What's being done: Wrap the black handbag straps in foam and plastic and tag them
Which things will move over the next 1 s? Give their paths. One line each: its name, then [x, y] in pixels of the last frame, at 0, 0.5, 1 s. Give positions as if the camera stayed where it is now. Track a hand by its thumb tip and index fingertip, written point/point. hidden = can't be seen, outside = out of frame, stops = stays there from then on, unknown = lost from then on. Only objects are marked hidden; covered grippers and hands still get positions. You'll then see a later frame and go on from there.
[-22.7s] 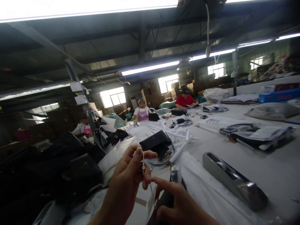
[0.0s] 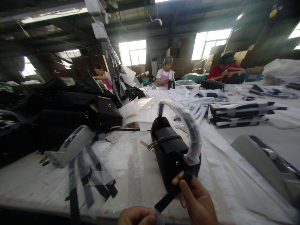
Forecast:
right hand: [181, 180]/[178, 177] [181, 179]/[179, 175] [170, 185]/[167, 183]

